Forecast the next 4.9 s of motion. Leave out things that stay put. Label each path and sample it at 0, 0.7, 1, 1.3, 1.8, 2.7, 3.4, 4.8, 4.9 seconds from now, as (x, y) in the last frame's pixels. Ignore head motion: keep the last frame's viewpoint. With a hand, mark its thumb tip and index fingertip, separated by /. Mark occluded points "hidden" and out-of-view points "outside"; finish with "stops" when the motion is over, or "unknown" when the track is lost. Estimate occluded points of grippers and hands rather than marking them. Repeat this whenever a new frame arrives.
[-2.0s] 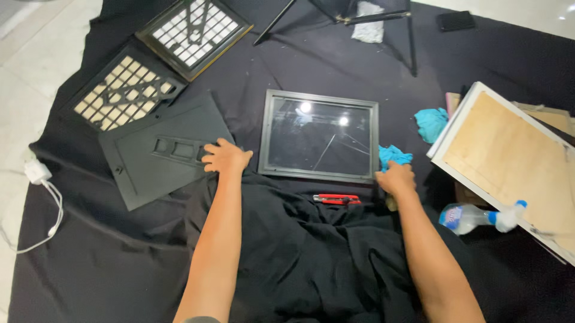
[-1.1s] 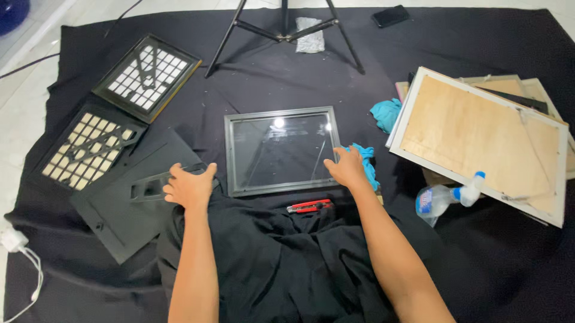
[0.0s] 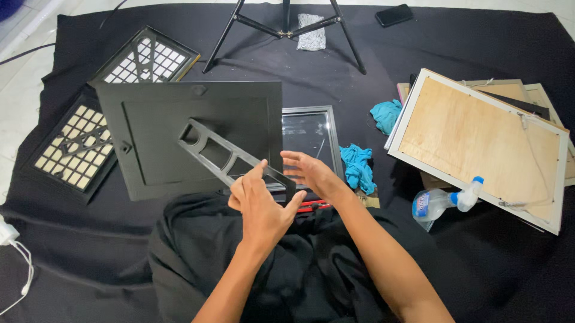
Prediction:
black frame backing board with stand: (196, 139) (212, 122) (232, 119) (246, 122) (275, 119) (286, 155) (282, 155) (279, 151) (278, 150)
left hand: (303, 197)/(261, 163) (303, 193)/(265, 151) (307, 190)/(270, 151) (315, 192)/(275, 153) (214, 141)/(208, 134) (238, 171)/(230, 163) (234, 173)/(227, 162) (241, 185)/(222, 162) (241, 185)/(222, 163)
right hand: (301, 161)/(284, 153) (292, 181)/(282, 151) (295, 181)/(289, 146) (310, 171)/(304, 140) (348, 144)/(345, 131) (342, 168)/(340, 164) (335, 167)/(342, 157) (341, 158)/(339, 159) (337, 154)/(336, 156)

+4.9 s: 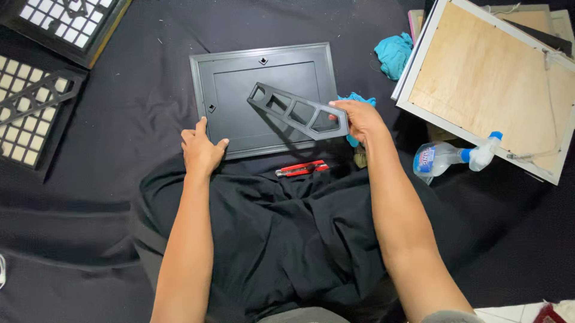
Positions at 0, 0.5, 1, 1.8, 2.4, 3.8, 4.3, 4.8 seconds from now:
black frame backing board with stand: (265, 100) (265, 101) (268, 101) (254, 106) (248, 105) stops
left hand: (226, 143)/(201, 119) (225, 140)/(201, 119) (229, 140)/(203, 118) (316, 127)/(284, 96) (325, 133)/(281, 100) (313, 119)/(274, 84) (313, 120)/(275, 84) (312, 124)/(284, 87)
right hand: (334, 103)/(332, 105) (338, 111)/(335, 114) (337, 109)/(335, 111) (326, 124)/(317, 120) (317, 117)/(307, 117) (303, 97)/(315, 99) stops

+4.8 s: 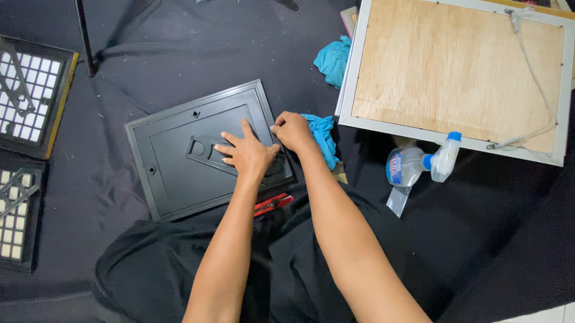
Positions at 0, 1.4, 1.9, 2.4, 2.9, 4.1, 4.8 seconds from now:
paintbrush with red-tipped wooden handle: (339, 173) (339, 173) (339, 173) (339, 173) (339, 173) (356, 156) (304, 132)
crumpled blue cloth: (323, 137) (323, 137) (323, 137) (323, 137) (306, 134) (289, 136) (289, 136)
left hand: (279, 149)/(243, 119) (200, 192)/(156, 180) (194, 184)/(163, 183) (194, 181)/(164, 185) (184, 176)/(161, 181) (186, 171)/(179, 177) (192, 168)/(183, 175)
right hand: (267, 125)/(274, 121) (291, 144)/(307, 141) (303, 145)/(310, 152) (308, 142)/(321, 147) (333, 127)/(336, 106) (345, 141)/(370, 136) (304, 127)/(310, 117)

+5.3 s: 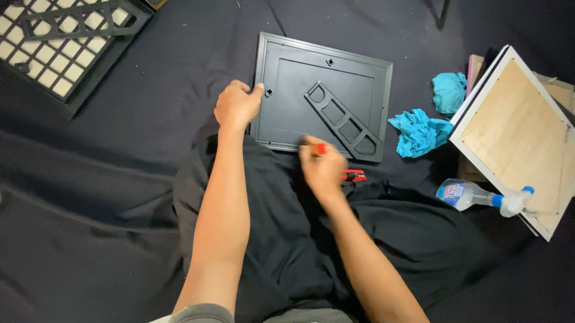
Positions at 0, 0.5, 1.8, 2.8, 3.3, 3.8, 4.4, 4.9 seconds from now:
paintbrush with red-tipped wooden handle: (314, 149) (268, 133) (368, 57) (391, 132) (322, 100) (382, 152) (399, 132) (381, 138)
left hand: (260, 87)/(245, 90) (250, 71)/(232, 71) (263, 98)/(247, 81) (252, 90)/(236, 79) (255, 100)/(239, 78) (261, 97)/(243, 78) (256, 96)/(239, 79) (254, 96)/(237, 78)
right hand: (306, 146)/(310, 138) (261, 148)/(259, 140) (366, 64)/(364, 56) (384, 139)/(382, 131) (314, 105)/(314, 93) (373, 160)/(370, 151) (383, 136)/(382, 128) (377, 145)/(377, 136)

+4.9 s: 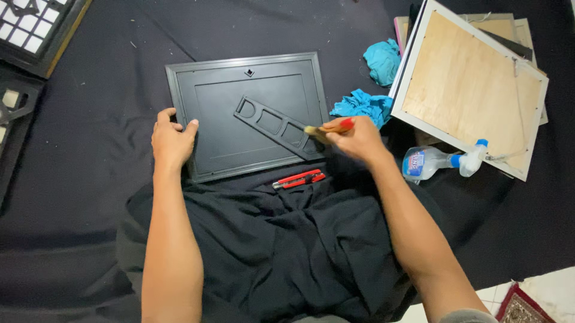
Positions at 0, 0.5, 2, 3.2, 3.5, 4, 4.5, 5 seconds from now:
paintbrush with red-tipped wooden handle: (329, 129) (276, 101) (322, 134) (220, 112) (213, 80) (196, 71) (324, 48) (330, 50)
left hand: (195, 124)/(173, 111) (205, 120)/(181, 110) (204, 115)/(182, 108) (179, 104)/(187, 110) (182, 106)/(188, 111) (182, 109)/(186, 113) (180, 110)/(181, 114) (174, 109)/(178, 117)
right hand: (331, 135)/(329, 125) (271, 104)/(277, 101) (314, 132)/(318, 124) (213, 114)/(213, 107) (204, 83)/(202, 74) (189, 69)/(189, 60) (315, 43)/(318, 46) (324, 50)/(326, 45)

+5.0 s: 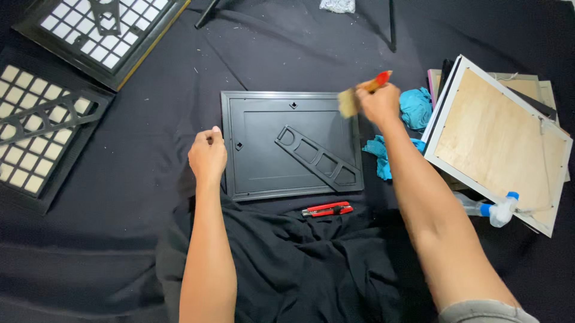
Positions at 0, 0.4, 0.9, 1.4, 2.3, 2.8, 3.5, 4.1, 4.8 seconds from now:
paintbrush with red-tipped wooden handle: (364, 92) (367, 115) (383, 151) (289, 183) (255, 164) (267, 114) (377, 92) (373, 97) (373, 164)
left hand: (215, 129)/(215, 136) (213, 127)/(213, 133) (212, 124)/(212, 130) (218, 124)/(216, 131) (230, 124)/(224, 130) (227, 131)/(218, 133) (218, 134)/(208, 134) (218, 133)/(206, 133) (221, 129)/(209, 129)
right hand: (358, 91)/(360, 86) (361, 118)/(361, 111) (371, 153)/(369, 148) (285, 186)/(284, 179) (255, 175)/(247, 168) (262, 117)/(262, 110) (369, 91)/(371, 86) (366, 96)/(366, 92) (367, 165)/(370, 162)

